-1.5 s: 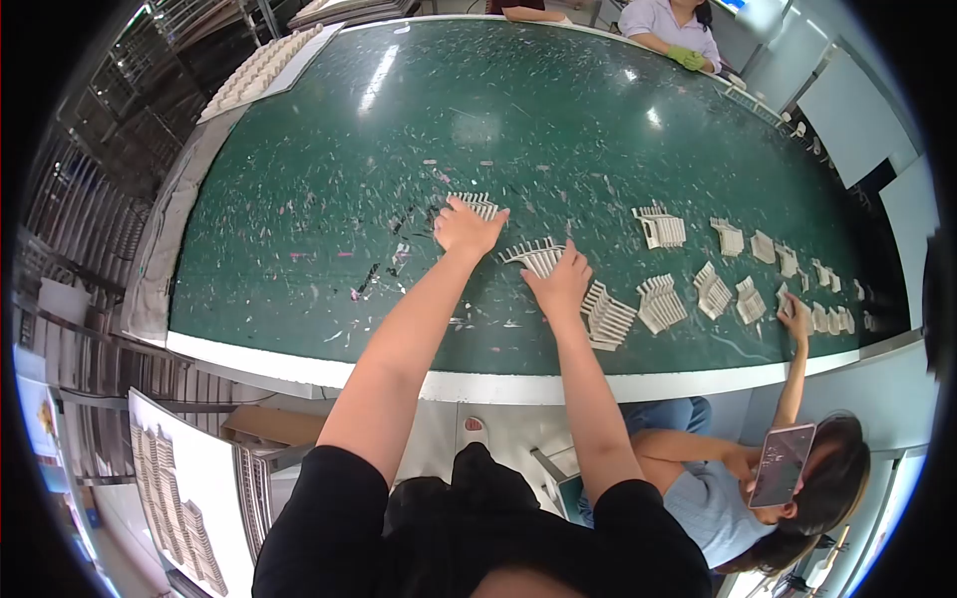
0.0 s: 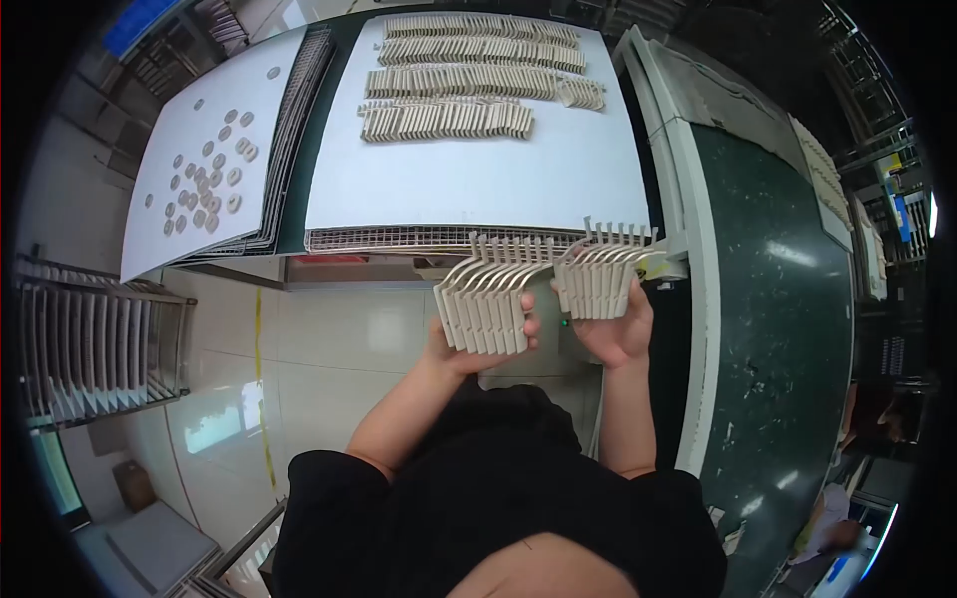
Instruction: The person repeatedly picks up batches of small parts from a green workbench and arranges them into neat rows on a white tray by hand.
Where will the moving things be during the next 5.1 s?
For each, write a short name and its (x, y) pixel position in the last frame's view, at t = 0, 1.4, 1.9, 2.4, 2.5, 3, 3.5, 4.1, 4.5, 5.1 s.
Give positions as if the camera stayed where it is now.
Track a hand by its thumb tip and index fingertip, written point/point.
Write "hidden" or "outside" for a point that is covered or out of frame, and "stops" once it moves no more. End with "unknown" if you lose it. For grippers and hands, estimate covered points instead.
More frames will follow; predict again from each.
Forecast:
bunch of beige ribbed parts: (486, 303) (404, 167) (405, 170) (447, 169) (476, 173) (608, 171) (588, 130) (586, 128) (591, 144) (591, 144)
bunch of beige ribbed parts: (598, 277) (541, 128) (550, 134) stops
left hand: (438, 302)/(520, 274) (428, 170)/(387, 151) (427, 188)/(381, 153) (427, 215)/(434, 159) (450, 212)/(463, 159) (582, 188)/(597, 151) (569, 144)/(581, 104) (567, 142)/(572, 105) (571, 151)/(588, 112) (660, 378)/(687, 364)
right hand: (640, 273)/(587, 245) (543, 133)/(568, 114) (444, 188)/(450, 167) (433, 189)/(477, 157) (460, 190)/(505, 160) (598, 181)/(634, 169) (580, 137)/(615, 127) (573, 133)/(605, 123) (595, 141)/(626, 140) (705, 447)/(709, 452)

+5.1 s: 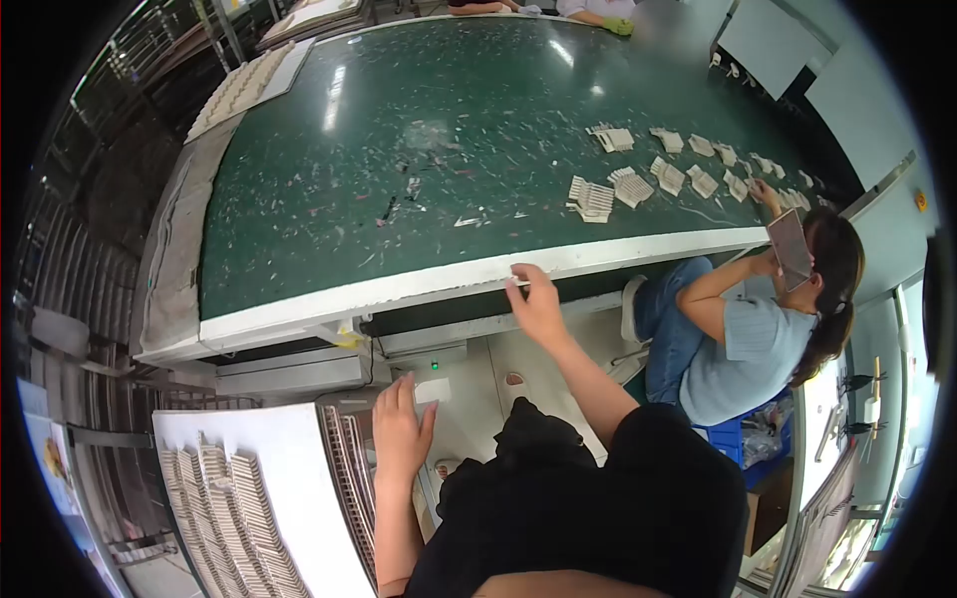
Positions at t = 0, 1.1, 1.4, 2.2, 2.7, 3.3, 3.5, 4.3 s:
bunch of beige ribbed parts: (589, 199) (596, 204) (585, 191) outside outside outside outside outside
bunch of beige ribbed parts: (630, 187) (625, 182) (620, 183) (376, 552) (335, 572) (330, 579) (334, 588) outside
left hand: (432, 405)/(410, 375) (600, 222)/(605, 191) (597, 197)/(577, 174) outside outside outside outside outside
right hand: (509, 283)/(515, 269) (620, 192)/(636, 174) (623, 183)/(620, 180) (373, 560)/(368, 555) (351, 585)/(320, 570) (346, 592)/(314, 574) outside/(320, 582) outside

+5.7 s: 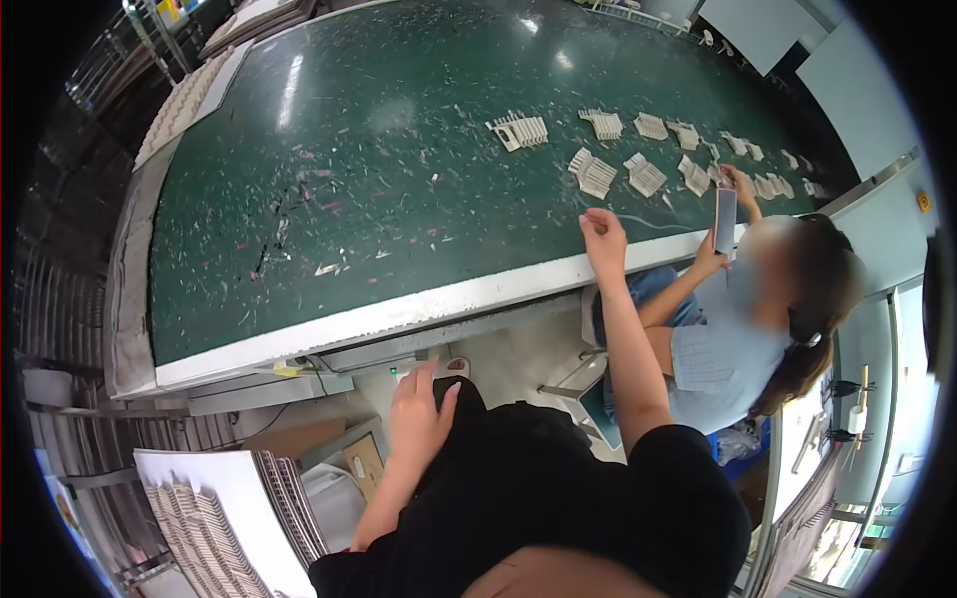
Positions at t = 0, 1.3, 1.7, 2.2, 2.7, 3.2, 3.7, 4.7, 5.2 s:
bunch of beige ribbed parts: (519, 132) (527, 124) (523, 131) (525, 129) (522, 124) (513, 131) (530, 127) (428, 541) outside
bunch of beige ribbed parts: (592, 173) (589, 161) (591, 164) (591, 165) (591, 166) (589, 168) (590, 171) (440, 441) (312, 585)
left hand: (453, 387)/(434, 361) (526, 120)/(501, 116) (500, 126)/(481, 127) (505, 123)/(488, 121) (547, 118)/(510, 116) (541, 123)/(504, 108) (545, 139)/(527, 118) (436, 578)/(406, 526) outside
right hand: (581, 218)/(587, 213) (586, 189)/(600, 155) (586, 190)/(602, 157) unknown

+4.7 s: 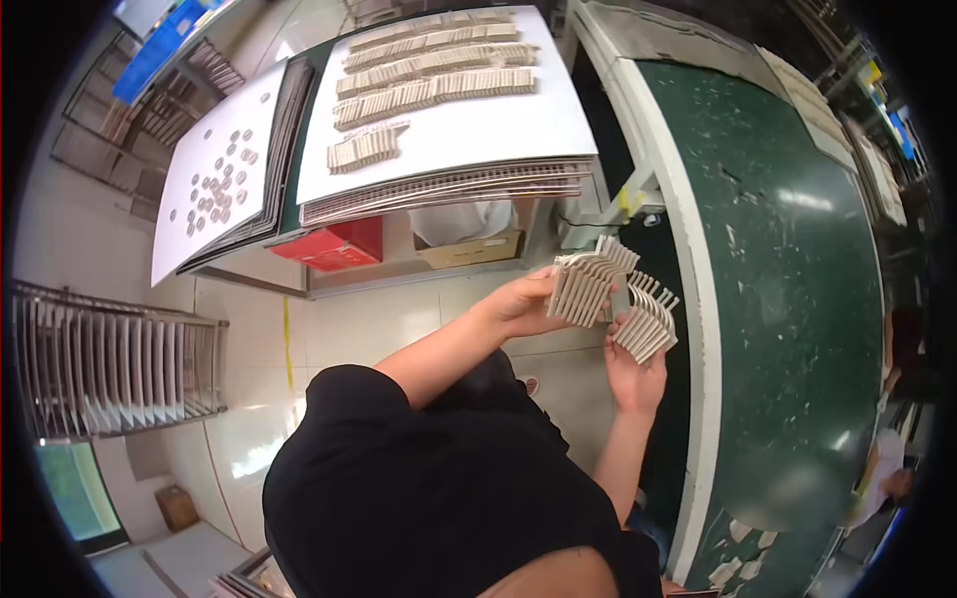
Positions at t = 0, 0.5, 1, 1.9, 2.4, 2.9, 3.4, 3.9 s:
bunch of beige ribbed parts: (586, 284) (331, 199) (299, 197) (399, 152) (470, 148) (468, 144) (466, 138) (463, 137)
bunch of beige ribbed parts: (644, 318) (443, 134) (432, 125) (420, 137) stops
left hand: (560, 280)/(605, 266) (319, 200)/(315, 184) (281, 197)/(287, 185) (366, 137)/(402, 132) (445, 128)/(483, 125) (446, 133)/(472, 121) (435, 151)/(479, 150) (435, 143)/(477, 151)
right hand: (661, 337)/(633, 312) (420, 144)/(456, 128) (411, 134)/(448, 117) (427, 118)/(432, 115) (460, 96)/(468, 108) (450, 105)/(468, 114) (453, 105)/(466, 111) (454, 103)/(466, 103)

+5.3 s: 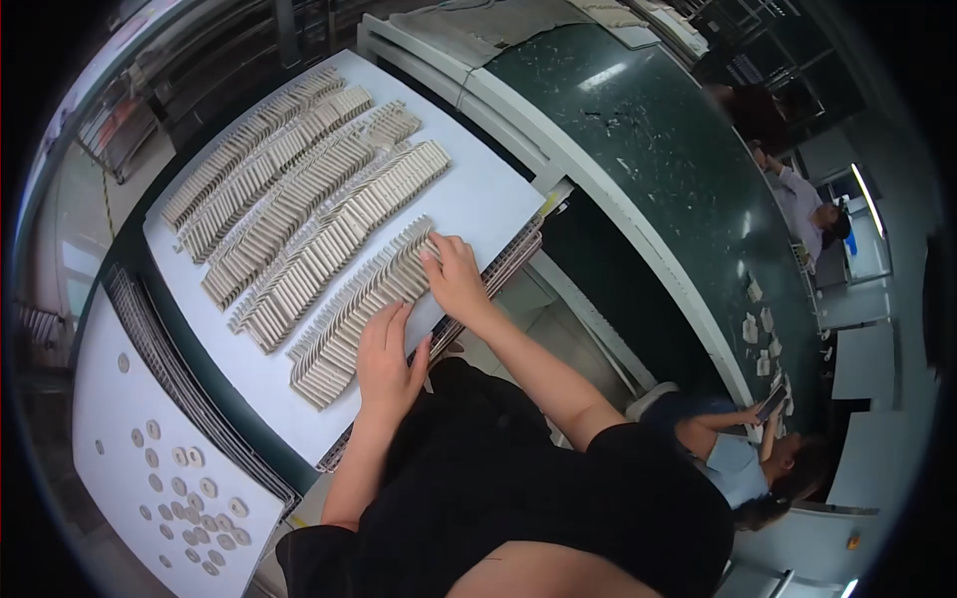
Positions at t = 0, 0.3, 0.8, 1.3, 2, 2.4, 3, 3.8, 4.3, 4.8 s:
bunch of beige ribbed parts: hidden (752, 330) (752, 330) (752, 330) (751, 329) (749, 323) (743, 313) (704, 288) (476, 217) (457, 227)
left hand: (424, 341)/(407, 308) (460, 385)/(458, 361) (541, 387)/(546, 367) (667, 386)/(675, 370) (689, 380)/(694, 366) (643, 351)/(638, 334) (643, 363)/(641, 341) (535, 372)/(517, 345) (481, 383)/(467, 347) (488, 404)/(478, 365)
right hand: (424, 255)/(433, 234) (409, 260)/(429, 233) (490, 274)/(497, 247) (679, 336)/(674, 336) (743, 333)/(754, 339) (735, 317)/(749, 322) (753, 317)/(743, 308) (683, 284)/(689, 287) (462, 234)/(488, 197) (458, 239)/(477, 211)

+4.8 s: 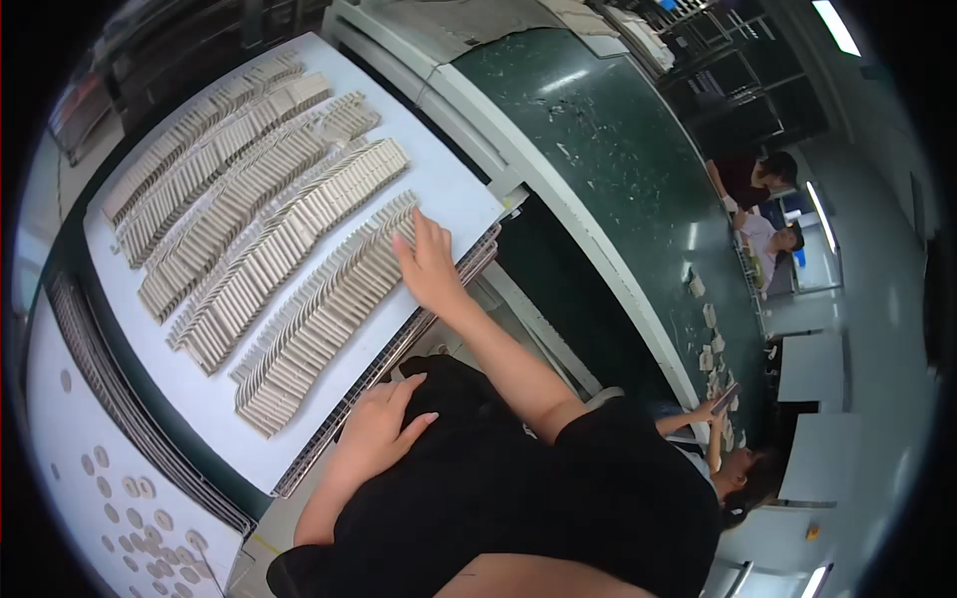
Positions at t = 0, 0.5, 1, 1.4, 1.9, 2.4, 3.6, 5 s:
bunch of beige ribbed parts: (396, 227) (411, 227) (428, 240) stops
bunch of beige ribbed parts: (696, 285) (696, 285) (696, 285) (696, 285) (693, 280) (691, 280) (680, 248) (456, 210)
left hand: (432, 417)/(419, 377) (438, 393)/(426, 359) (539, 347)/(530, 321) (596, 321)/(590, 298) (617, 309)/(608, 285) (622, 309)/(609, 286) (591, 331)/(576, 309) (526, 221)/(513, 189)
right hand: (396, 241)/(418, 210) (417, 244)/(433, 210) (588, 261)/(589, 251) (684, 288)/(682, 290) (691, 272)/(710, 285) (693, 277)/(707, 284) (705, 247)/(685, 226) (490, 195)/(463, 199)

